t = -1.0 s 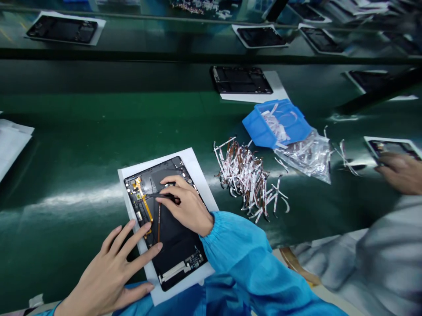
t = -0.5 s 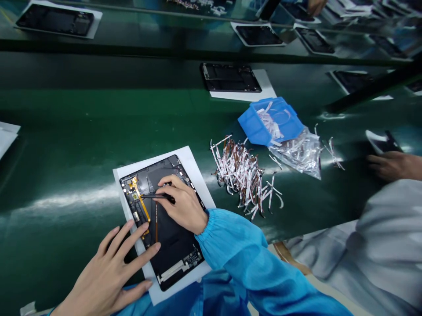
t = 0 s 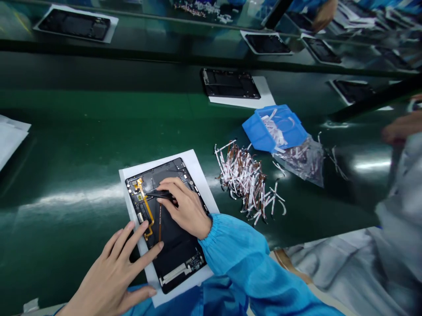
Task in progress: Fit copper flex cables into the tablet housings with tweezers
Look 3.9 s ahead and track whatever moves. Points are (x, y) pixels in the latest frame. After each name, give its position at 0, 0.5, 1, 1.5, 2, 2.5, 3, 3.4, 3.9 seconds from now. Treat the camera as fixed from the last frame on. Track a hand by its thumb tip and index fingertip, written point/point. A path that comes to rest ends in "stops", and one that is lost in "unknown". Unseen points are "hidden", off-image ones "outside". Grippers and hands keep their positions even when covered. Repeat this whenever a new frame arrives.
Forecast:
black tweezers: (160, 195) (158, 194) (161, 195) (185, 189) (185, 201) (185, 214) (185, 226) (163, 187) outside
black tablet housing with white sheet: (167, 224) (167, 224) (167, 224) (167, 224) (167, 224) (179, 227) (178, 233) (178, 228) (178, 228)
left hand: (153, 280)/(165, 243) (154, 242)/(156, 216) (149, 221)/(152, 211) (152, 205)/(148, 197) (145, 198)/(145, 185) (147, 198)/(145, 182) (160, 199)/(157, 184) (150, 258)/(146, 240) (226, 292)/(214, 265)
right hand: (161, 197)/(156, 191) (162, 197)/(153, 189) (163, 197)/(154, 191) (176, 184)/(168, 183) (175, 210)/(155, 199) (170, 265)/(155, 251) (194, 221)/(180, 213) (169, 191)/(166, 187) outside/(229, 314)

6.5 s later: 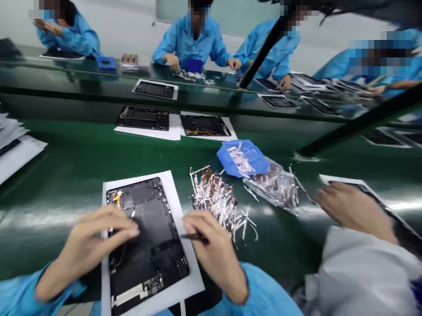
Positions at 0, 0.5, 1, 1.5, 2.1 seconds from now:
black tweezers: (194, 237) (167, 249) (166, 250) (165, 250) (157, 283)
left hand: (136, 230)/(130, 224) (147, 201)/(144, 204) (146, 201)/(143, 203) (146, 200)/(142, 204) (144, 199)/(145, 191)
right hand: (191, 219)/(182, 219) (178, 236)/(159, 230) (179, 240)/(159, 229) (178, 236)/(159, 228) (152, 255)/(149, 238)

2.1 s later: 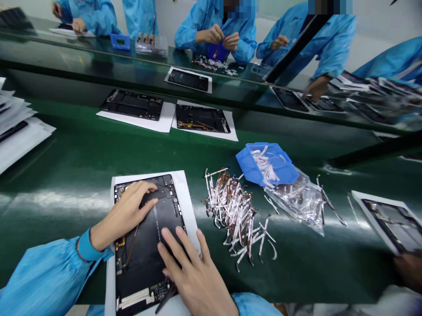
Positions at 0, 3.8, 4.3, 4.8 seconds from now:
black tweezers: (166, 298) (190, 202) (154, 227) (194, 246)
black tablet housing with white sheet: (132, 105) (85, 86) (46, 183) (133, 269)
left hand: (154, 198)/(156, 190) (47, 64)/(55, 72) (68, 207)/(59, 194) unknown
right hand: (161, 263)/(158, 243) (193, 189)/(184, 182) (139, 219)/(136, 230) (163, 259)/(167, 230)

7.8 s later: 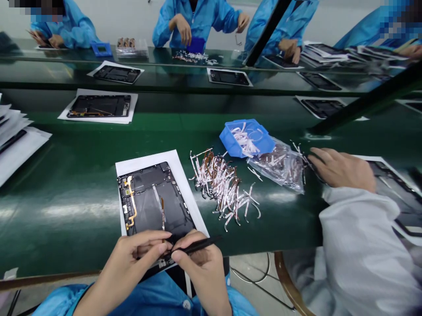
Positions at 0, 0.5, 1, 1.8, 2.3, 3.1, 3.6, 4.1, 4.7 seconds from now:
black tweezers: (196, 246) (194, 246) (191, 247) (158, 228) (158, 229) (159, 230) (159, 229) (158, 229) (152, 230)
copper flex cable: (163, 219) (169, 227) (167, 228) (146, 212) (145, 212) (147, 212) (146, 212) (145, 211) (124, 241)
left hand: (166, 243)/(171, 236) (148, 267)/(160, 259) (152, 272)/(164, 257) (119, 250)/(121, 248) (124, 287)/(134, 249) (121, 279)/(131, 249) (107, 262)/(118, 280) (128, 241)/(127, 244) (131, 246)/(134, 226)
right hand: (173, 250)/(179, 249) (172, 247)/(179, 248) (170, 248)/(179, 248) (139, 229)/(148, 232) (139, 229)/(145, 232) (140, 230)/(146, 233) (139, 231)/(146, 233) (138, 231)/(145, 233) (130, 235)/(141, 233)

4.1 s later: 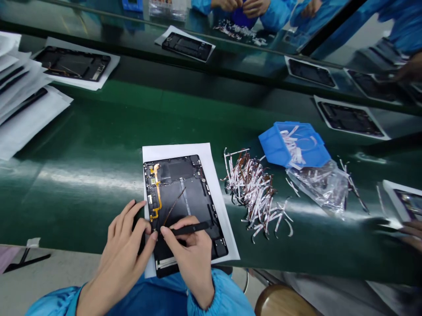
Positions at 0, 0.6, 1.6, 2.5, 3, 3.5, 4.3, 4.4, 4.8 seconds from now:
black tweezers: (187, 229) (186, 232) (161, 244) (179, 278) (294, 228) outside (169, 248) (172, 240) (184, 197)
copper flex cable: (173, 206) (154, 238) (151, 252) (158, 261) (161, 255) (159, 238) (155, 213) (159, 211) (166, 216)
left hand: (150, 232)/(148, 235) (152, 238)/(157, 218) (142, 275)/(147, 263) (152, 263)/(158, 249) unknown
right hand: (164, 227)/(172, 230) (162, 234)/(171, 231) (166, 236)/(152, 235) (165, 250)/(159, 259) (163, 269)/(155, 264) (375, 155)/(362, 138) (164, 224)/(150, 220) (169, 217)/(158, 218) (172, 194)/(167, 193)

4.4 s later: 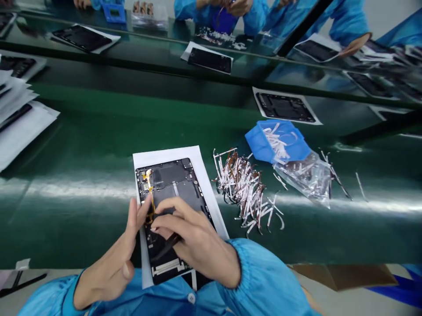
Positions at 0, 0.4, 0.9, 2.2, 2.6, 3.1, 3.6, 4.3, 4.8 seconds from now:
black tweezers: (165, 248) (176, 202) (174, 200) (168, 200) (167, 200) (182, 184) (178, 189) (176, 186) (194, 236)
copper flex cable: (150, 219) (159, 224) (159, 223) (159, 220) (159, 220) (161, 213) (159, 216) (158, 217) (160, 214)
left hand: (139, 272)/(132, 204) (137, 275)/(152, 243) (138, 268)/(153, 239) (142, 274)/(159, 235) (144, 270)/(160, 233) (153, 230)/(164, 205) (162, 221)/(167, 194) (155, 209)/(164, 188) unknown
right hand: (161, 224)/(150, 226) (164, 200)/(159, 200) (163, 199)/(160, 199) (165, 198)/(160, 198) (167, 198)/(158, 189) (176, 183)/(171, 176) (178, 185)/(170, 179) (176, 187)/(170, 181) unknown

